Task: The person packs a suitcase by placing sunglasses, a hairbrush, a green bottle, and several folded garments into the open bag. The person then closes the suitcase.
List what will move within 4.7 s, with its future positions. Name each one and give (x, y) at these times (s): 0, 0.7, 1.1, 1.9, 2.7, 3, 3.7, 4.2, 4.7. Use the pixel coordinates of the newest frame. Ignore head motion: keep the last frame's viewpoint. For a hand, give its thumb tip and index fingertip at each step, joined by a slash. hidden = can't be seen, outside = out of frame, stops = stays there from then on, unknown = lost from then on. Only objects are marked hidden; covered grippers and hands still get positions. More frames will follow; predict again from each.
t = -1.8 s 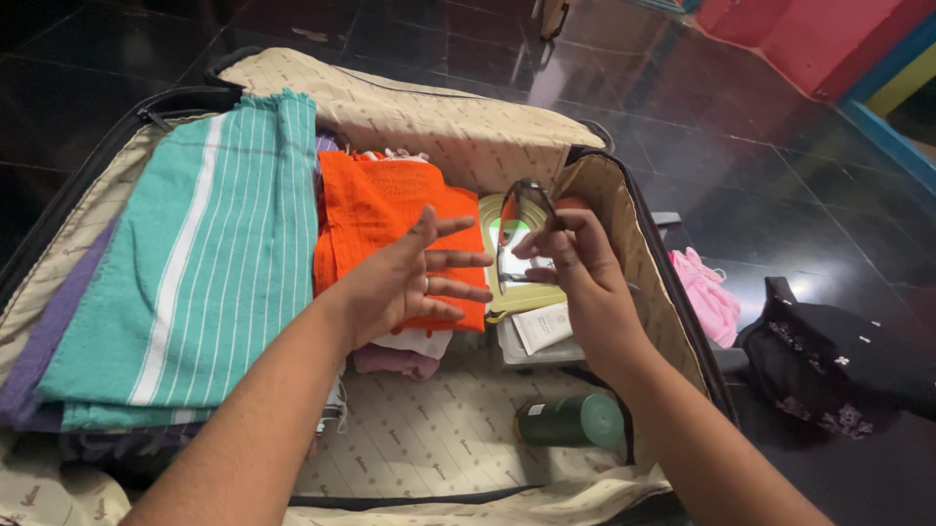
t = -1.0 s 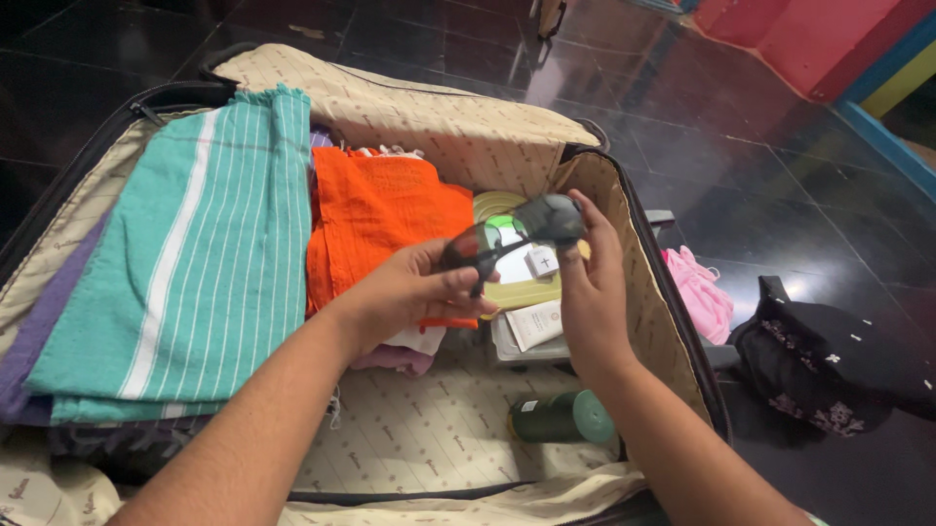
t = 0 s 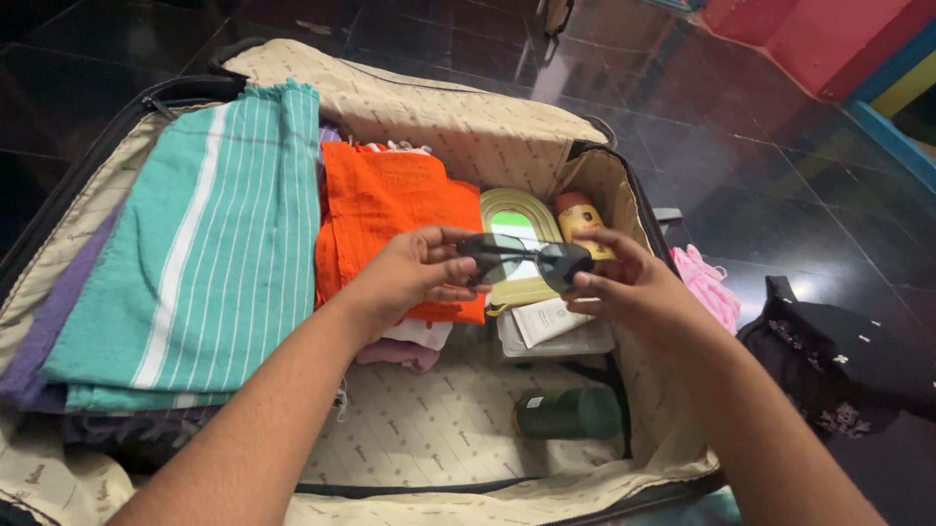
dark sunglasses: (524, 260) (487, 403) (485, 407) (495, 405) (481, 449) stops
green bottle: (567, 413) (567, 413) (567, 413) (567, 413) (597, 438) (594, 459) (581, 443) (562, 443) (535, 409)
left hand: (473, 262)/(478, 241) (456, 316)/(448, 322) (458, 312)/(448, 322) (447, 317)/(449, 317) (455, 316)/(452, 317) stops
right hand: (582, 282)/(576, 244) (558, 394)/(559, 375) (547, 402)/(547, 382) (537, 398)/(531, 378) (577, 420)/(569, 401) (596, 461)/(567, 428) (601, 439)/(579, 407) (599, 457)/(566, 399) (749, 281)/(742, 299)

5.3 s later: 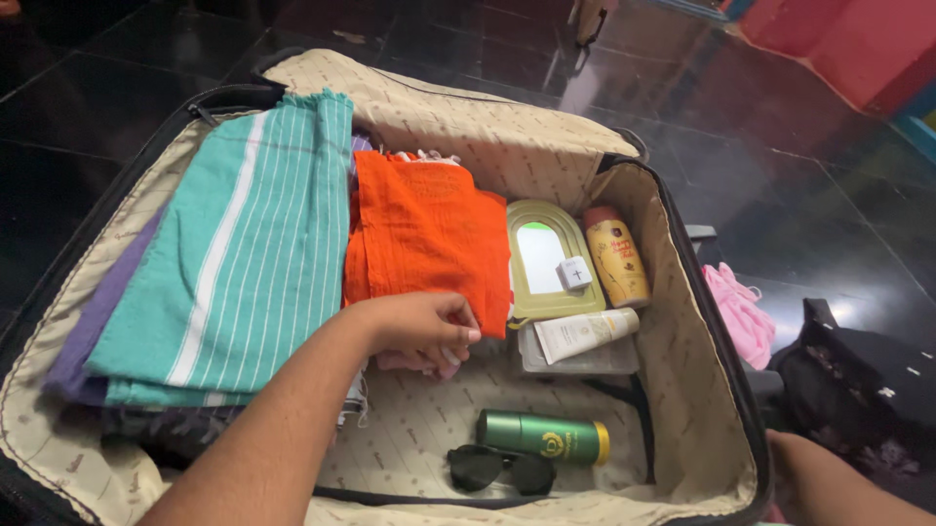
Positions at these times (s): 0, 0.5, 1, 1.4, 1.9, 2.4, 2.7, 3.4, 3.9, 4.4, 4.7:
pink comb: hidden (771, 476) (658, 202) (490, 270) (473, 262) (577, 251) (540, 272) (528, 280) stops
left hand: (473, 334)/(467, 335) (469, 337)/(464, 338) (476, 323)/(469, 334) (485, 272)/(497, 302) (489, 278)/(501, 281) (470, 275)/(475, 273) (469, 279)/(475, 276) (468, 282)/(474, 279) stops
right hand: (767, 409)/(775, 422) (782, 364)/(806, 359) (664, 242)/(651, 209) (527, 362)/(493, 332) (531, 335)/(521, 297) (597, 303)/(608, 269) (559, 319)/(571, 304) (527, 337)/(532, 294) (534, 356)/(527, 296) (544, 352)/(519, 311) (541, 354)/(530, 323)

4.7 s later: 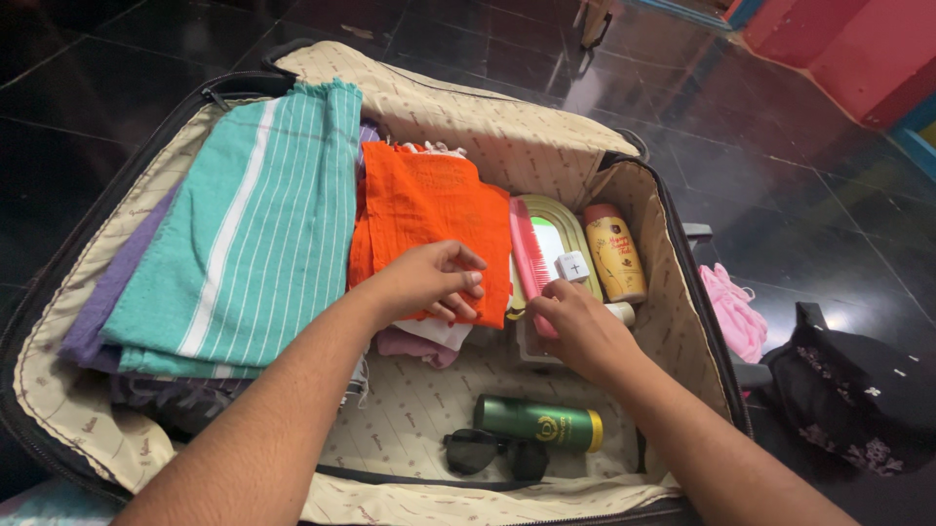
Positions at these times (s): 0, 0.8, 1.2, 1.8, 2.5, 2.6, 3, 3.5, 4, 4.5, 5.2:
green bottle: (538, 422) (538, 422) (538, 422) (538, 422) (538, 422) (538, 422) (538, 422) (538, 427) (553, 442) (570, 438) (594, 434)
pink comb: (531, 266) (597, 237) (591, 264) (590, 257) (582, 256) stops
right hand: (540, 344)/(531, 314) (612, 295)/(609, 276) (604, 315)/(617, 278) (590, 309)/(614, 289) (579, 311)/(622, 291) (568, 316)/(614, 295) (565, 366)/(587, 364) (526, 450)/(490, 411) (536, 467)/(477, 418) (549, 447)/(510, 388) (622, 446)/(584, 408)

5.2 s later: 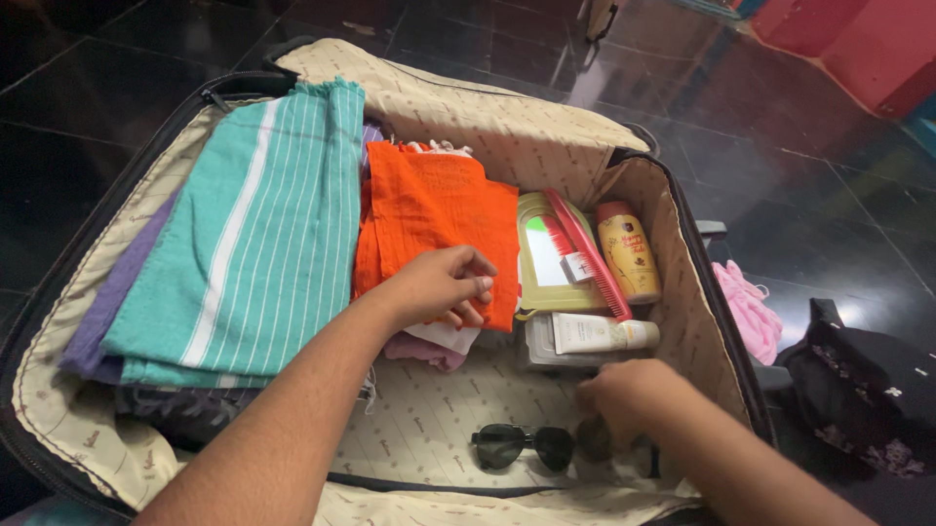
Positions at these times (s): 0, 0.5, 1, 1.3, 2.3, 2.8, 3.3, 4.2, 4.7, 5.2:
green bottle: (603, 434) (589, 427) (615, 439) (632, 437) (621, 449) (623, 444) (621, 444) (615, 441) (626, 442) (617, 438)
right hand: (631, 445)/(592, 407) (554, 430)/(563, 401) (630, 446)/(610, 414) (647, 446)/(623, 400) (626, 462)/(610, 405) (627, 459)/(592, 418) (609, 463)/(600, 414) (619, 463)/(587, 395) (605, 462)/(594, 408) (565, 440)/(586, 411)

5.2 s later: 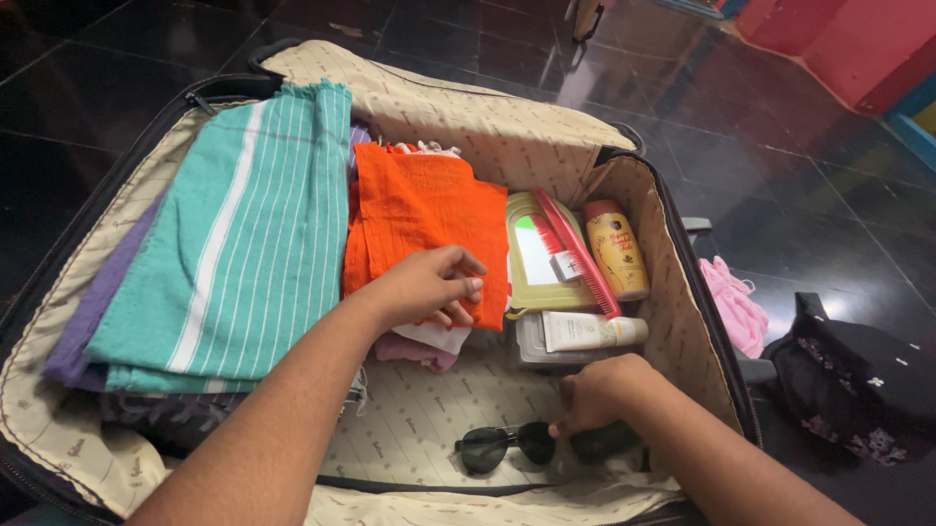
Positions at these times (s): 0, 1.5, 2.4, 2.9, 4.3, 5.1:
light pink garment: (734, 305) (734, 305) (778, 286) (763, 177) (400, 167) (416, 193)
left hand: (475, 283)/(479, 276) (473, 284)/(477, 277) (476, 273)/(480, 271) (500, 264)/(494, 231) (394, 195)/(405, 173) (416, 193)/(403, 192)
right hand: (557, 438)/(577, 409) (730, 320)/(730, 311) (793, 286)/(827, 259) (796, 175)/(843, 98) (605, 250)/(588, 233) (600, 259)/(581, 249)

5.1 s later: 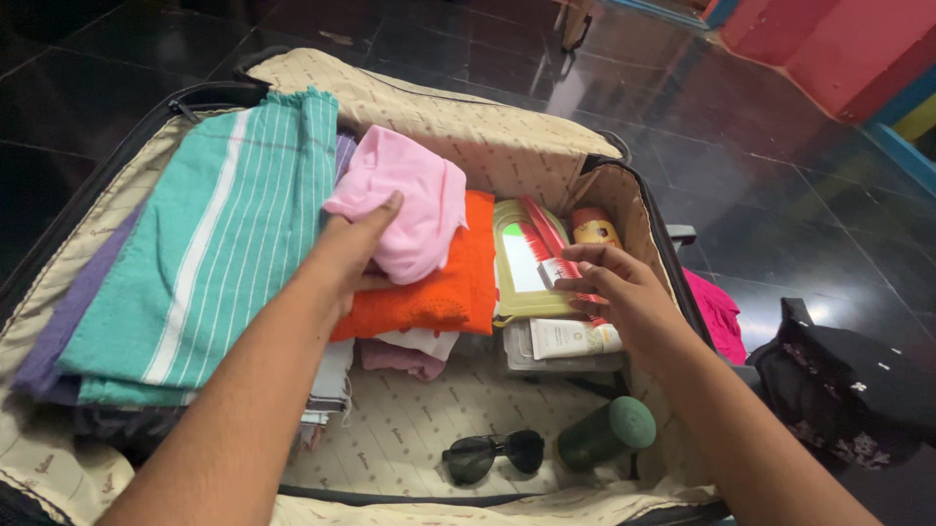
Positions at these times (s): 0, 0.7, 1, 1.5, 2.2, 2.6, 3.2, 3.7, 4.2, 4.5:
black garment with white flowers: (854, 389) (854, 389) (854, 389) (854, 389) (868, 378) (858, 375) (857, 370) (859, 214) (528, 215) (470, 240)
left hand: (399, 201)/(388, 200) (395, 224)/(364, 184) (400, 226)/(404, 182) (427, 266)/(419, 208) (422, 266)/(416, 213) (421, 263)/(415, 209) (422, 263)/(416, 212) (443, 232)/(415, 140) (497, 245)/(478, 156) (322, 174)/(410, 152)
right hand: (583, 268)/(565, 257) (578, 274)/(559, 266) (568, 278)/(551, 272) (739, 214)/(734, 200) (879, 380)/(866, 382) (854, 379)/(856, 396) (887, 377)/(862, 375) outside (660, 231)/(612, 199) (598, 222)/(523, 209)

